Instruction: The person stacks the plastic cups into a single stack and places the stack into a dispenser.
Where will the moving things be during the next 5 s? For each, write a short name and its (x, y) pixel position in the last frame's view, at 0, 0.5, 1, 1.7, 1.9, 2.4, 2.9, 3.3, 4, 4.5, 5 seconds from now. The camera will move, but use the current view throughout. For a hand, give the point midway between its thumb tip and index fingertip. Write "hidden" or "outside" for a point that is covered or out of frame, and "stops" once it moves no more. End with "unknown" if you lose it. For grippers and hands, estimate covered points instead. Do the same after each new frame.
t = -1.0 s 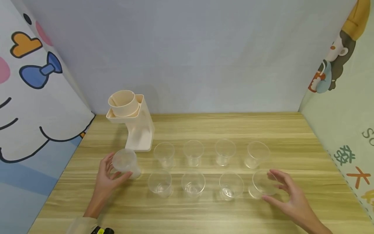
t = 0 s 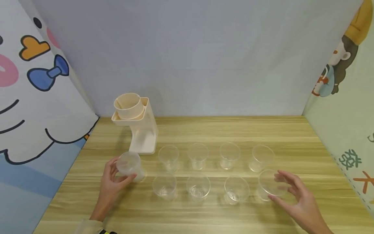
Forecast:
clear plastic cup: (271, 185) (272, 183) (273, 179) (263, 175) (258, 173) (248, 173) (240, 170) (234, 169) (222, 166) (214, 164) (204, 164)
right hand: (267, 180) (268, 179) (270, 176) (262, 172) (256, 170) (246, 170) (239, 167) (232, 166) (219, 162) (213, 158) (202, 158)

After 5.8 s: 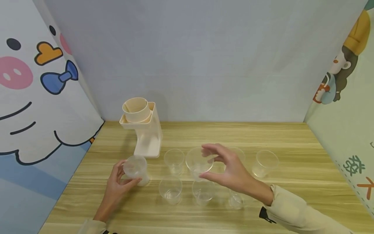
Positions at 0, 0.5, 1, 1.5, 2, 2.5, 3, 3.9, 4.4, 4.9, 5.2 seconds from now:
clear plastic cup: (199, 164) (190, 164) (180, 163) (171, 160) (160, 157) (149, 155) (139, 153) (132, 154) (131, 158) (134, 163) (134, 167)
right hand: (198, 158) (188, 159) (180, 157) (170, 153) (160, 152) (149, 149) (141, 147) (134, 148) (132, 151) (134, 155) (135, 158)

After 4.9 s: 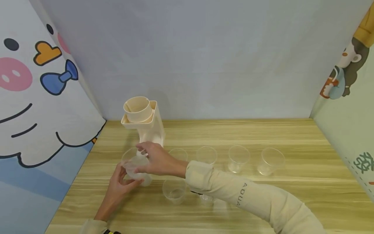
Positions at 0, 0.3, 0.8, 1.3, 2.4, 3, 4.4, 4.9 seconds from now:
right hand: (136, 156) (138, 159) (141, 161) (145, 159) (165, 156) (183, 155) (225, 169) (242, 174)

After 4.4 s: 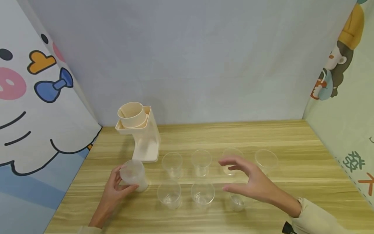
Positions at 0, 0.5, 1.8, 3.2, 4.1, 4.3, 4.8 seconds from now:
clear plastic cup: (239, 197) (239, 197) (241, 196) (241, 187) (232, 172) (229, 170) (221, 166)
right hand: (217, 171) (234, 175) (236, 191) (234, 183) (226, 169) (223, 167) (216, 162)

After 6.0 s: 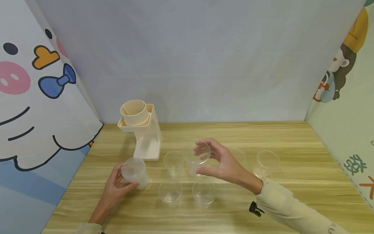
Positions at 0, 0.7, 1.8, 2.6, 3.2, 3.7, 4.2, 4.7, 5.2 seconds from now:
clear plastic cup: (196, 158) (176, 154) (152, 150) (136, 151) (129, 154) (128, 157) (131, 160) (132, 167) (133, 169)
right hand: (193, 154) (175, 151) (151, 147) (138, 147) (132, 151) (130, 155) (132, 153) (133, 158) (135, 160)

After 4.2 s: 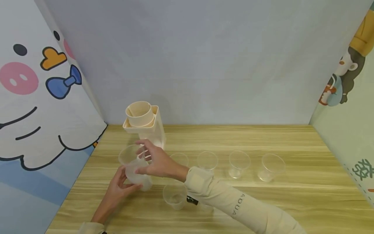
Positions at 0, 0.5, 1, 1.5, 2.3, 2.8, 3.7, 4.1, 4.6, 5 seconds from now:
clear plastic cup: (134, 161) (135, 169) (136, 170) (137, 173) stops
right hand: (136, 155) (136, 159) (138, 162) (140, 163) (145, 163) (154, 163) (175, 170) (186, 174) (199, 180) (205, 184)

